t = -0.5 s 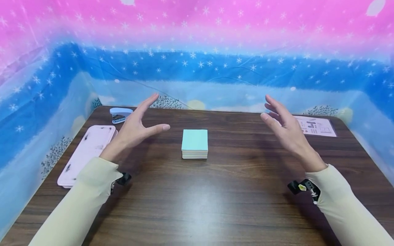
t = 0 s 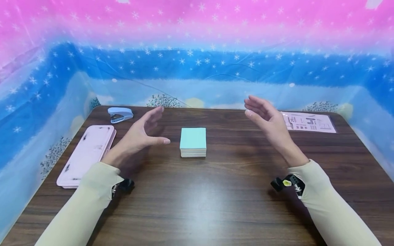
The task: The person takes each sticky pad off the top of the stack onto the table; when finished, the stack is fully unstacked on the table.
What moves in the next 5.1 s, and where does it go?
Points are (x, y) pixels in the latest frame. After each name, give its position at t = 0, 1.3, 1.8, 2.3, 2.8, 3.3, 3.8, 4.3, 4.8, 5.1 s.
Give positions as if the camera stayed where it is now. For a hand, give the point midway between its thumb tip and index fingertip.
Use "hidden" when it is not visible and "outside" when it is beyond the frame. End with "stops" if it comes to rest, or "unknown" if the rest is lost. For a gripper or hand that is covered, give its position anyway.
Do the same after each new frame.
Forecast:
light blue sticky pad: (193, 138) (193, 138) (193, 138) (193, 138) (193, 138) (193, 138) (193, 138) (194, 137) (197, 135) (199, 132)
left hand: (164, 123) (175, 140) (176, 142) (178, 144) stops
right hand: (242, 106) (208, 121) (205, 128) (202, 131) (200, 134) (200, 137) (199, 137) (200, 136) (202, 134) (204, 130)

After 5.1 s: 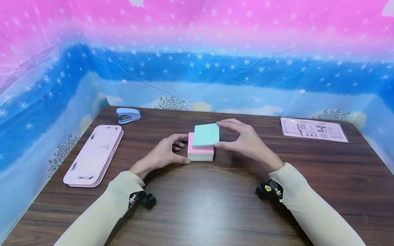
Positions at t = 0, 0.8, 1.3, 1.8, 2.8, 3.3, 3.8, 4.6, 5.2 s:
light blue sticky pad: (206, 135) (210, 112) (205, 103) (197, 106) (185, 116) (183, 118) stops
right hand: (211, 133) (216, 112) (210, 104) (200, 106) (188, 115) (187, 118) (187, 120) (192, 116) (200, 114)

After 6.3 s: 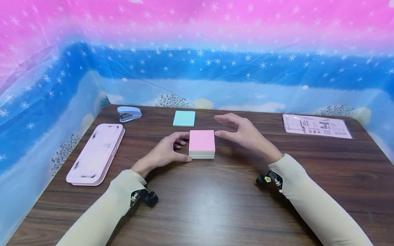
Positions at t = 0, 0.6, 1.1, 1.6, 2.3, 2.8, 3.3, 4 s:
pink sticky pad: (202, 140) (202, 140) (202, 140) (202, 140) (202, 140) (202, 140) (202, 138) (208, 129)
right hand: (211, 126) (210, 132) (209, 137) (209, 139) (210, 140) (209, 139) (209, 137) (214, 128)

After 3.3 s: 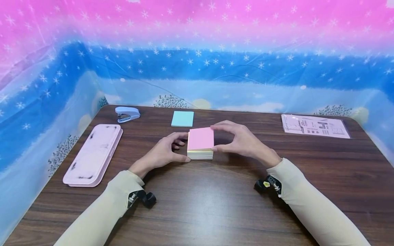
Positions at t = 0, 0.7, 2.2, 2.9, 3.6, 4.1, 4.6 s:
pink sticky pad: (201, 138) (206, 129) (210, 115) (209, 119) stops
right hand: (208, 138) (212, 128) (213, 114) (213, 119) (213, 121) (214, 122) (216, 119)

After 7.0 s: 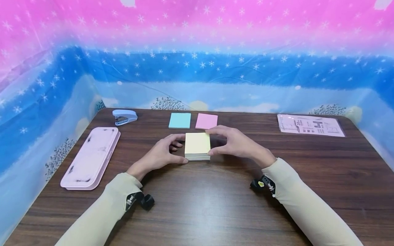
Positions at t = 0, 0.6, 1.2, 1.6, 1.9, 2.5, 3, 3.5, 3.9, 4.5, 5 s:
yellow sticky pad: (198, 143) (198, 143) (198, 142) (198, 141) (198, 138) (206, 125) (216, 118) (223, 116) (228, 118) (231, 122) (231, 125)
right hand: (203, 141) (204, 143) (204, 142) (204, 141) (205, 138) (211, 125) (221, 118) (226, 116) (231, 118) (234, 121) (234, 125)

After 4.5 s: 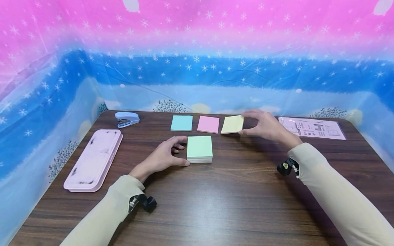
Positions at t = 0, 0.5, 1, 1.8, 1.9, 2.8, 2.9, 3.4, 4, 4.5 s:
right hand: (235, 124) (235, 127) (235, 130) (227, 128) (226, 128) (212, 137) (211, 137) (207, 142) (205, 145) (205, 145)

